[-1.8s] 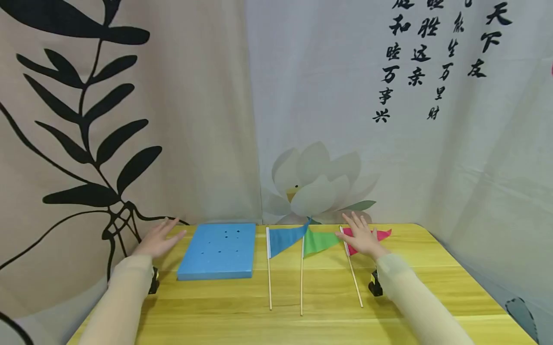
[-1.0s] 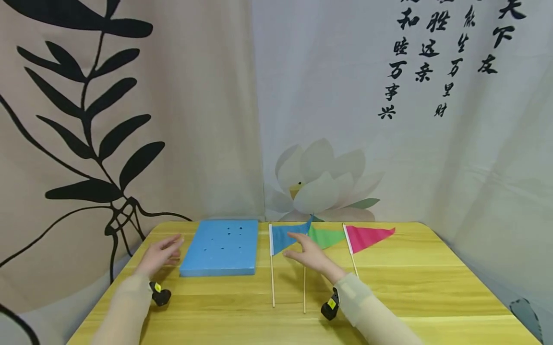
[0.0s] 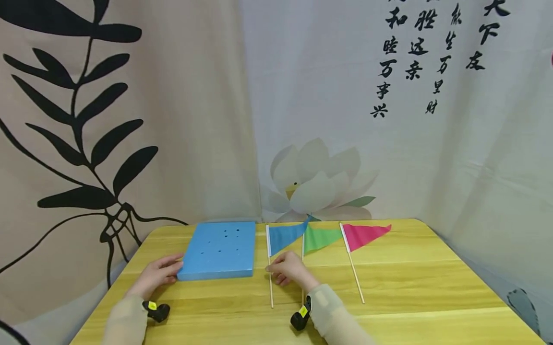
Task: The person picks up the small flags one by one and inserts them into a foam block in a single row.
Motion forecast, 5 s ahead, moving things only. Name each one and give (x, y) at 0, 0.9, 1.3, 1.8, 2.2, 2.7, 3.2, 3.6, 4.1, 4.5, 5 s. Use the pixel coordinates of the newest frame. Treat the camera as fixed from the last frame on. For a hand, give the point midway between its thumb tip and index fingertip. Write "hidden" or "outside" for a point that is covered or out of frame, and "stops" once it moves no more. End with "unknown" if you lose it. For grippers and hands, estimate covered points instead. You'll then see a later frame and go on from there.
blue pennant flag on a stick: (281, 238) (281, 238) (281, 237) (277, 236) (276, 235) (275, 234) (275, 234) (276, 232) (276, 220) (270, 200) (266, 182)
right hand: (262, 269) (265, 276) (266, 277) (268, 275) (272, 269) (270, 265) (269, 257) (270, 255) (270, 242) (261, 230) (246, 218)

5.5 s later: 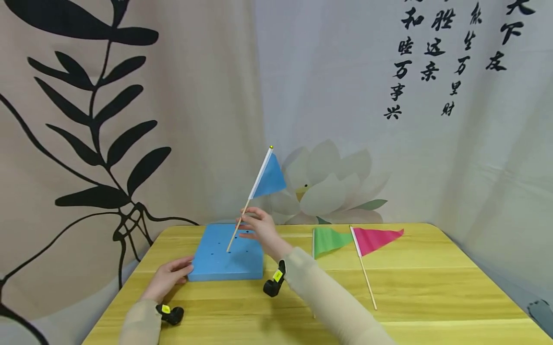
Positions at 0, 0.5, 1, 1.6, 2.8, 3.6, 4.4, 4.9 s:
blue pennant flag on a stick: (268, 180) (254, 187) (244, 190) (244, 193) (235, 201) stops
right hand: (236, 213) (224, 218) (215, 222) (214, 224) (236, 239) (307, 260) (310, 278) (313, 280)

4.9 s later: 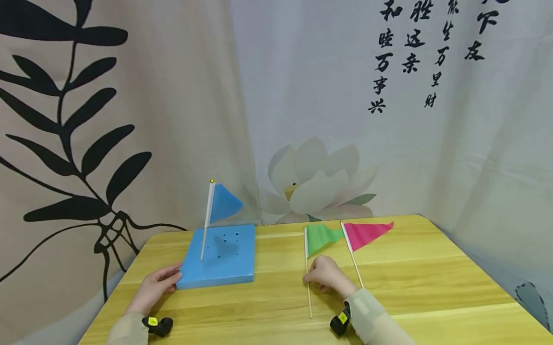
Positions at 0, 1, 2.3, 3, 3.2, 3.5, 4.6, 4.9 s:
green pennant flag on a stick: (318, 239) (318, 235) (319, 231) (309, 204) (316, 192) (320, 179) (279, 175) (265, 178)
right hand: (305, 280) (313, 267) (307, 251) (303, 234) (304, 226) (301, 214) (245, 219) (230, 225)

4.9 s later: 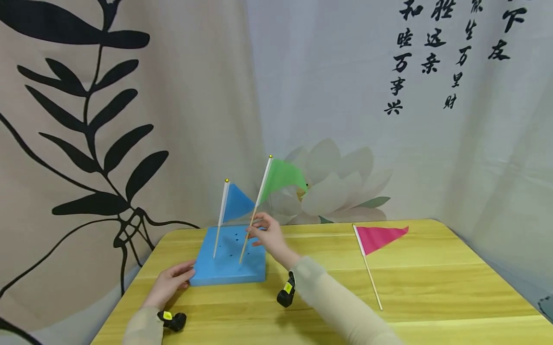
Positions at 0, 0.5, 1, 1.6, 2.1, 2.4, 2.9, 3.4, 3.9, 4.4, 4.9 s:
green pennant flag on a stick: (278, 178) (263, 183) (258, 186) (255, 195) stops
right hand: (244, 225) (233, 223) (231, 223) (229, 232) (252, 233) (287, 236) (337, 242) (361, 255) (366, 267) stops

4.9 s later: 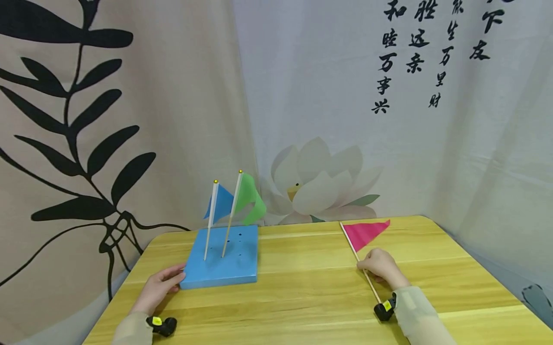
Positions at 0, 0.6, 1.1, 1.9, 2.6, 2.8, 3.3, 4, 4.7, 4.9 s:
pink pennant flag on a stick: (360, 234) (361, 232) (360, 233) (352, 208) (348, 183) (338, 177) (292, 164) (253, 189) (263, 190) (266, 190)
right hand: (359, 267) (356, 258) (350, 256) (346, 228) (327, 218) (315, 218) (266, 217) (235, 221) (240, 220) (241, 220)

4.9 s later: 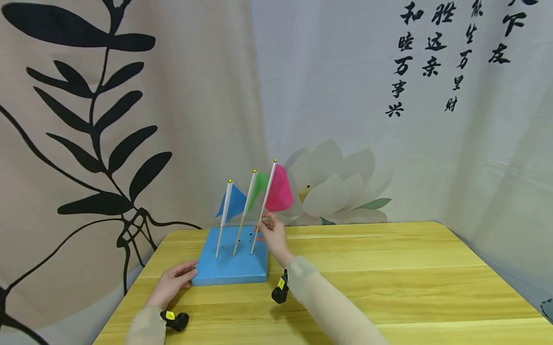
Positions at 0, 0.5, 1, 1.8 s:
right hand: (253, 220) (249, 226) (251, 229) (319, 225)

